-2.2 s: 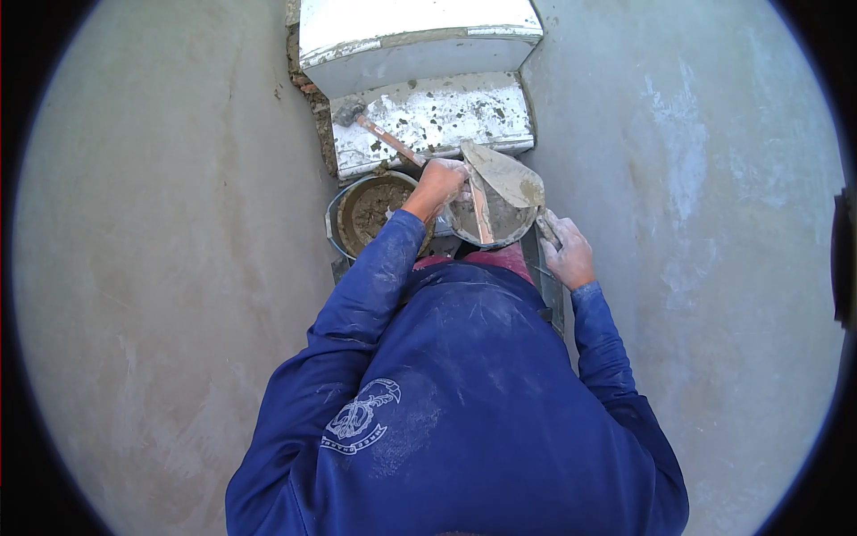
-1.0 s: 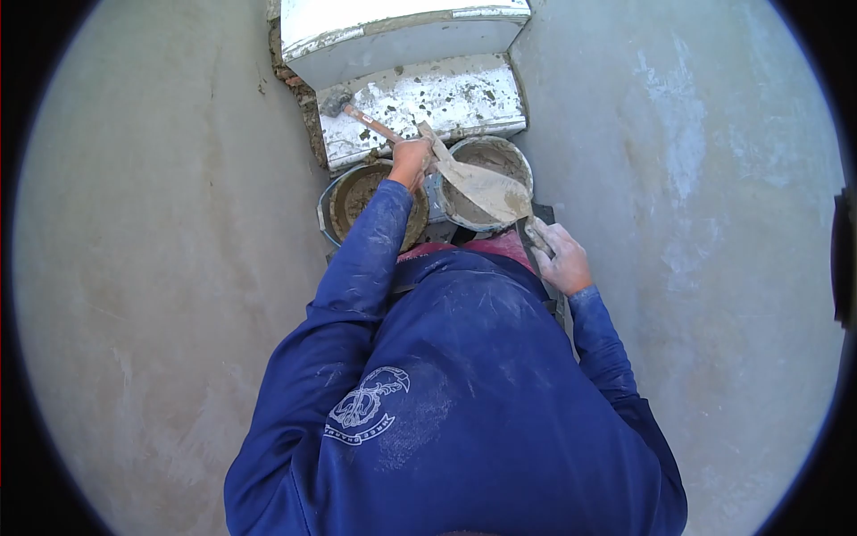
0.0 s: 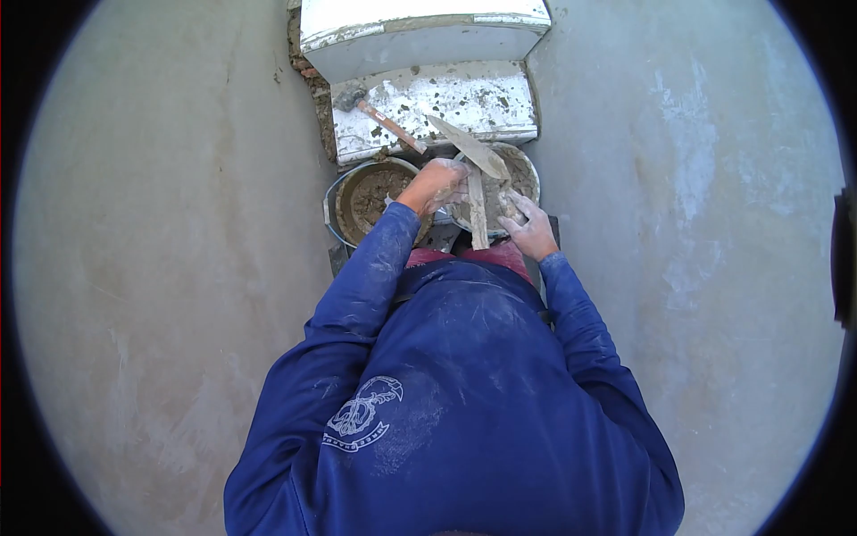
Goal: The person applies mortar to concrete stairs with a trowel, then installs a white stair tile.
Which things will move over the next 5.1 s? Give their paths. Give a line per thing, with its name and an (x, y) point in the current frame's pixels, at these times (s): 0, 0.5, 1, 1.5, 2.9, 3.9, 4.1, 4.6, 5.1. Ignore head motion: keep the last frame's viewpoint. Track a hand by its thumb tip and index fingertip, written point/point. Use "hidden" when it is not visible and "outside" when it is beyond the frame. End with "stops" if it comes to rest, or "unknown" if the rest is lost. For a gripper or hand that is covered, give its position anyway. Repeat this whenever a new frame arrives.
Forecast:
pointed steel trowel: (482, 158) (521, 175) (503, 171) (495, 169) (481, 164) stops
narrow white tile strip: (477, 208) (453, 194) (456, 208) (454, 206) (455, 205) (423, 23) stops
left hand: (469, 171)/(473, 175) (444, 168)/(452, 168) (457, 172)/(460, 183) (453, 170)/(457, 181) (457, 178)/(468, 185) (383, 31)/(379, 18) stops
right hand: (503, 220)/(510, 193) (550, 225)/(551, 200) (548, 217)/(541, 188) (535, 219)/(531, 190) (488, 169)/(484, 161) (473, 23)/(477, 22) (470, 23)/(474, 21) (472, 22)/(473, 22) (470, 22)/(471, 14)

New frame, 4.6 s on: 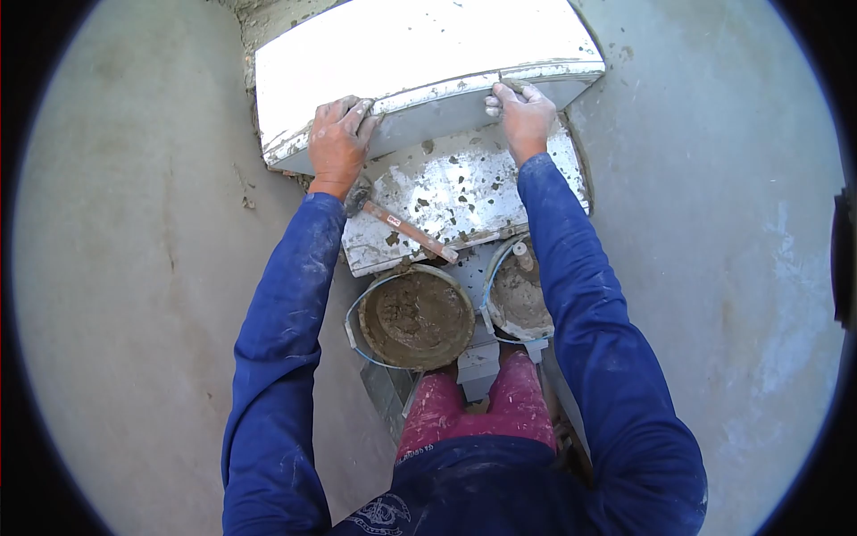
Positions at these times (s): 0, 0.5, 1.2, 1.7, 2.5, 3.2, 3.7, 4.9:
narrow white tile strip: (431, 92) (431, 91) (431, 93) (430, 92) (433, 92) (427, 93) (433, 92) (450, 86)
left hand: (374, 117)/(366, 103) (374, 117)/(367, 105) (375, 117)/(368, 107) (373, 117)/(369, 108) (375, 117)/(366, 105) (369, 117)/(358, 106) (372, 118)/(369, 108) (452, 94)/(448, 86)
right hand: (499, 84)/(500, 82) (496, 85)/(496, 71) (498, 80)/(496, 70) (496, 80)/(495, 70) (499, 80)/(494, 61) (497, 80)/(493, 64) (499, 82)/(495, 70) (513, 80)/(507, 69)

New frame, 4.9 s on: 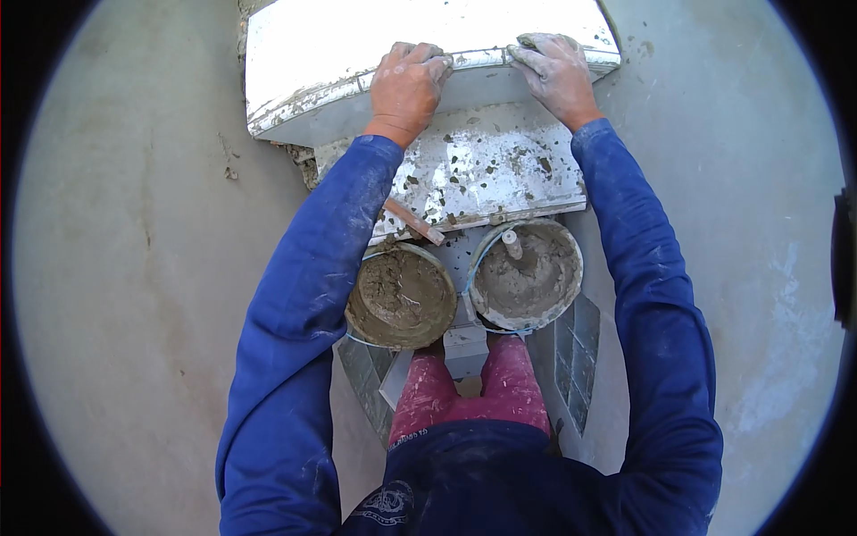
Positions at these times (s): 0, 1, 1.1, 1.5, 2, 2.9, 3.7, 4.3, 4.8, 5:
narrow white tile strip: (449, 62) (372, 79) (372, 80) (374, 80) (377, 79) (381, 73) stops
left hand: (449, 70)/(445, 61) (337, 102)/(326, 91) (323, 103)/(316, 95) (321, 102)/(317, 93) (319, 103)/(315, 94) (328, 122)/(320, 106) (359, 393)/(354, 385) (360, 391)/(357, 383) (361, 383)/(363, 377) (353, 379)/(358, 375)
right hand: (518, 62)/(512, 50) (434, 78)/(424, 65) (427, 76)/(419, 65) (423, 76)/(419, 66) (417, 74)/(414, 68) (427, 75)/(418, 65) (473, 87)/(482, 95) (307, 113)/(314, 116) (486, 298)/(492, 293) (475, 338)/(483, 328)

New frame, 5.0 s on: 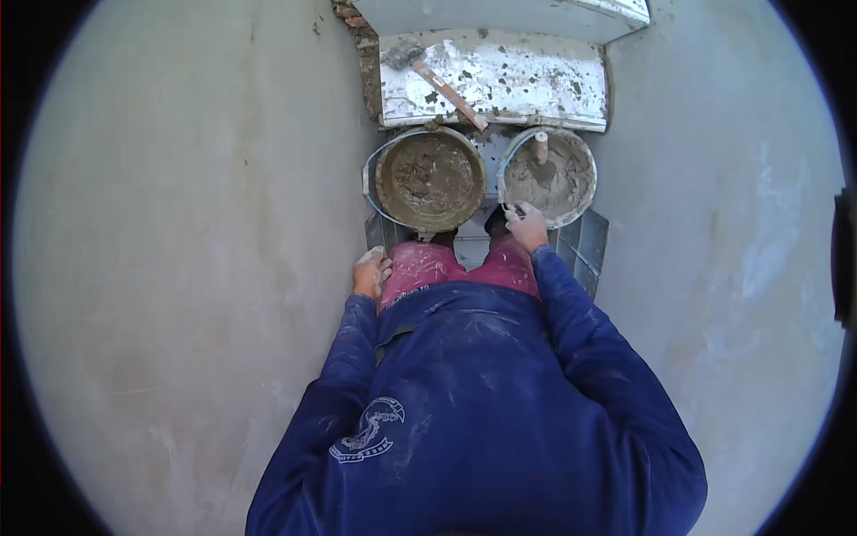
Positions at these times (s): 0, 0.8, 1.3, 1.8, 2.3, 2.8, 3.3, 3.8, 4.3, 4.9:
pointed steel trowel: (541, 151) (559, 175) (570, 190) (581, 202) (581, 221) (533, 293) (502, 334) (468, 359) (477, 361) (486, 363)
bucket of grey mortar: (548, 177) (548, 177) (548, 177) (548, 177) (563, 201) (550, 304) (513, 325) (492, 351) stops
left hand: (379, 250)/(382, 249) (376, 281)/(374, 277) (386, 249)/(388, 246) (391, 248)/(386, 244) (373, 240)/(371, 239) (399, 207)/(397, 205) (694, 250)/(711, 225) (632, 202)/(635, 183) (577, 195)/(578, 178) (549, 243)/(550, 229)
right hand: (509, 211)/(514, 206) (542, 175)/(545, 165) (575, 206)/(582, 208) (497, 199)/(515, 185) (567, 211)/(573, 209) (568, 327)/(562, 330) (518, 338)/(515, 341) (498, 369)/(494, 370) (497, 366)/(495, 366) (503, 371)/(501, 374)

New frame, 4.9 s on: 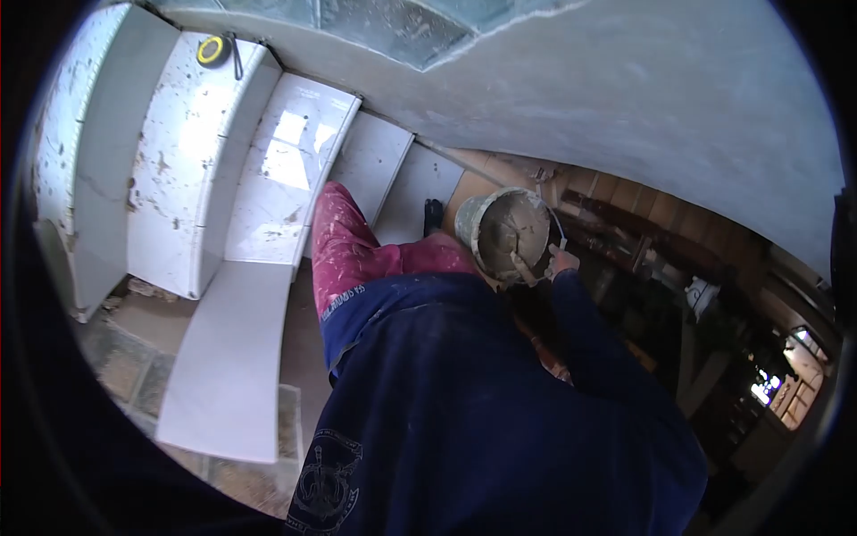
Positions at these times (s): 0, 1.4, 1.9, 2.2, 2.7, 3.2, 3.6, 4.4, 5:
pointed steel trowel: (520, 261) (522, 235) (522, 235) (522, 235) (522, 235) hidden hidden hidden hidden
brown paper cement bag: hidden (550, 144) (550, 144) (550, 145) (535, 152) (528, 167) (554, 204) (509, 251) (311, 267)
left hand: (123, 45)/(113, 46) (499, 206)/(487, 206) (547, 175)/(525, 158) (545, 139)/(533, 130) (504, 167)/(497, 168) (501, 179)/(499, 169) (528, 212)/(521, 213) (475, 276)/(469, 261) (293, 338)/(275, 313)
right hand: (549, 243)/(553, 251) (559, 153)/(565, 149) (537, 196)/(550, 184) (533, 196)/(538, 189) (571, 185)/(577, 184) (548, 154)/(549, 152) (581, 179)/(577, 180) (548, 222)/(557, 228) (466, 216)/(504, 217)

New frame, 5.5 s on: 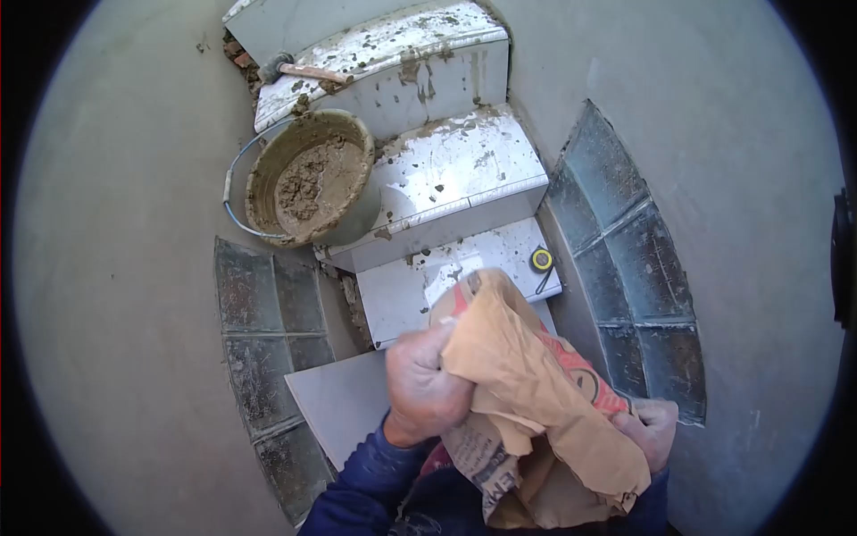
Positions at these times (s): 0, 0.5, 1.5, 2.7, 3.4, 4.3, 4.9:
brown paper cement bag: (536, 399) (541, 72) (434, 14) outside stops
rubber mallet with wooden handle: (301, 71) (301, 71) (301, 71) (278, 54) outside outside outside
left hand: (473, 345)/(489, 330) outside (346, 4)/(359, 10) (240, 103)/(256, 127) outside outside outside
right hand: (617, 416)/(612, 425) (695, 154)/(683, 179) (535, 5)/(524, 14) (288, 50)/(295, 53) outside outside outside

